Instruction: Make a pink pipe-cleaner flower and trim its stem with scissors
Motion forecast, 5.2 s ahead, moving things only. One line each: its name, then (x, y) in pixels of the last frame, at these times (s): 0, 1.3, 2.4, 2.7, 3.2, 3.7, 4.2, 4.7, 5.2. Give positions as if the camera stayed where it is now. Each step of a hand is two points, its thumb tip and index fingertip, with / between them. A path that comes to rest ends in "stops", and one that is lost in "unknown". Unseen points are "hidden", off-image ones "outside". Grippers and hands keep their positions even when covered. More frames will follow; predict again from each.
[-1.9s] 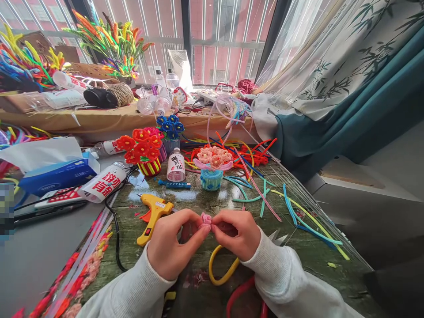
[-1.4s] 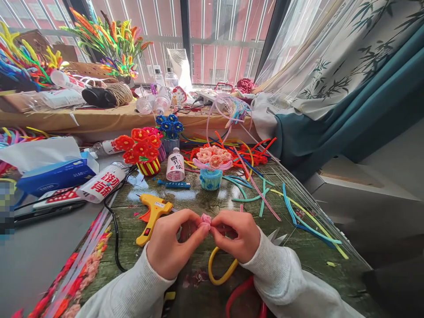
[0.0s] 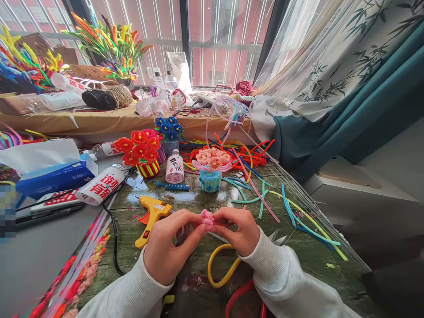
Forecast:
pink pipe-cleaner flower: (207, 220) (206, 224) (206, 232) (205, 234) (204, 234) (205, 236) (205, 233) (206, 230) (206, 228)
left hand: (206, 226)/(206, 228) (206, 227)/(204, 231) (204, 232)/(201, 248) (204, 232)/(203, 250) (204, 234)/(201, 251) (207, 238)/(201, 255) (205, 237)/(198, 254) (200, 234)/(195, 253) (198, 233)/(197, 250)
right hand: (207, 228)/(209, 227) (209, 225)/(210, 232) (210, 233)/(208, 239) (209, 234)/(206, 240) (204, 233)/(204, 241) (209, 239)/(214, 247) (210, 237)/(216, 246) (211, 234)/(218, 245) (213, 233)/(219, 243)

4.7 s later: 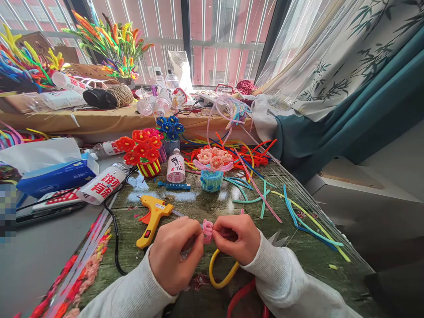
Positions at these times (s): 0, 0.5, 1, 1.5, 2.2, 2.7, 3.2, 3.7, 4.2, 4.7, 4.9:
pink pipe-cleaner flower: (207, 231) (208, 228) (209, 226) (208, 225) (208, 224) (208, 224) (209, 217) (210, 225) (212, 223) (211, 228) (210, 230)
left hand: (201, 234)/(197, 253) (200, 233)/(198, 250) (202, 233)/(200, 252) (202, 232)/(200, 251) (201, 228)/(198, 250) (202, 228)/(198, 250) (196, 229)/(193, 251) (194, 229)/(200, 230) (193, 225)/(200, 221) (202, 228)/(203, 236) (201, 228)/(201, 238)
right hand: (213, 234)/(220, 245) (215, 233)/(221, 243) (216, 232)/(225, 242) (216, 231)/(222, 244) (213, 231)/(218, 243) (214, 231)/(218, 243) (214, 221)/(211, 228) (215, 226)/(206, 226) (214, 227)/(208, 226) (213, 231)/(207, 224) (218, 227)/(208, 222)

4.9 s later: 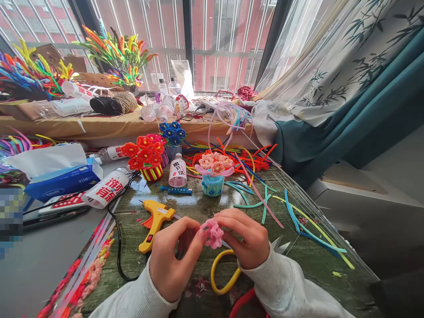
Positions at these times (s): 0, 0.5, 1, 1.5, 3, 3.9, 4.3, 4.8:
pink pipe-cleaner flower: (212, 234) (214, 231) (220, 235) (212, 225) (214, 220) (209, 230) stops
left hand: (203, 233)/(203, 243) (207, 234)/(207, 241) (208, 234)/(207, 243) (205, 229)/(204, 235) (205, 231)/(207, 233) (201, 229)/(203, 233) (201, 234)/(201, 245) (202, 235)/(198, 254)
right hand: (219, 231)/(210, 226) (220, 232)/(209, 233) (220, 239)/(215, 246) (214, 226)/(212, 219) (217, 224)/(212, 238) (209, 236)/(219, 251) (212, 243)/(224, 254) (211, 244)/(225, 255)

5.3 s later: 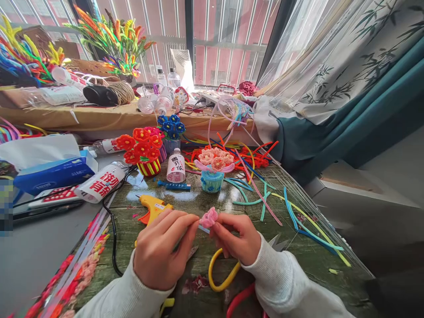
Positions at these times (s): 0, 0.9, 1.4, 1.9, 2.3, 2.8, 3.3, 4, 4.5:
pink pipe-cleaner flower: (209, 219) (208, 222) (208, 225) (220, 222) (220, 230) (220, 236) (220, 238) (222, 238) (225, 239)
left hand: (196, 224)/(201, 225) (190, 242)/(204, 229) (196, 258)/(204, 245) (200, 233)/(202, 230) (208, 237)/(209, 232) (204, 240)/(209, 238) (206, 242)/(211, 240) (205, 242)/(211, 239) (209, 244)/(215, 244)
right hand: (212, 225)/(212, 240) (210, 231)/(207, 245) (209, 237)/(207, 251) (219, 229)/(210, 230) (222, 234)/(209, 228) (224, 237)/(207, 232) (222, 238)/(207, 234) (224, 236)/(210, 235) (228, 234)/(217, 233)

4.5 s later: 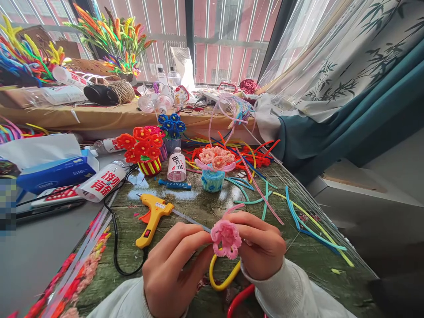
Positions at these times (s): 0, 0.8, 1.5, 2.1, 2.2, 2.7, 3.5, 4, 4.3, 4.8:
pink pipe-cleaner flower: (225, 238) (221, 239) (220, 235) (220, 238) (219, 238) (221, 234) (216, 226) stops
left hand: (210, 244)/(215, 244) (205, 241)/(210, 244) (214, 239)/(214, 230) (214, 244)/(212, 239) (213, 244)/(211, 239) (208, 241)/(213, 242) (206, 236)/(207, 236) (200, 226)/(203, 226) (202, 226)/(204, 232) (204, 228)/(208, 235)
right hand: (229, 234)/(218, 233) (215, 243)/(209, 241) (219, 238)/(214, 238) (219, 243)/(213, 240) (219, 244)/(213, 235) (216, 240)/(212, 220) (208, 239)/(203, 236) (212, 236)/(205, 243) stops

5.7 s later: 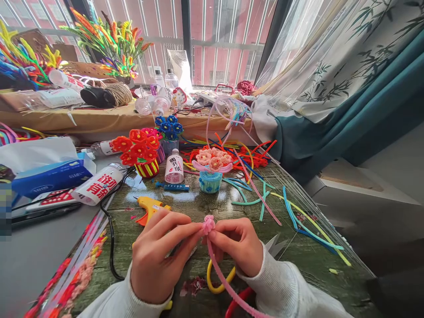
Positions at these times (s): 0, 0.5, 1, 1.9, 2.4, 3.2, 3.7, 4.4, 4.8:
pink pipe-cleaner flower: (208, 225) (208, 224) (206, 224) (206, 230) (210, 235) (210, 244) (213, 251) (213, 258) (205, 247)
left hand: (197, 230)/(205, 231) (198, 230)/(206, 232) (201, 232)/(201, 223) (198, 234)/(204, 240) (210, 242)/(207, 229) (210, 250)/(210, 244) (214, 251)/(216, 250) (212, 253)/(214, 253) (207, 244)/(208, 247)
right hand: (207, 234)/(203, 249) (206, 234)/(205, 247) (206, 236)/(199, 239) (207, 237)/(201, 241) (209, 243)/(201, 240) (209, 246)/(206, 244) (216, 240)/(211, 237) (215, 241)/(214, 243) (222, 235)/(212, 229)

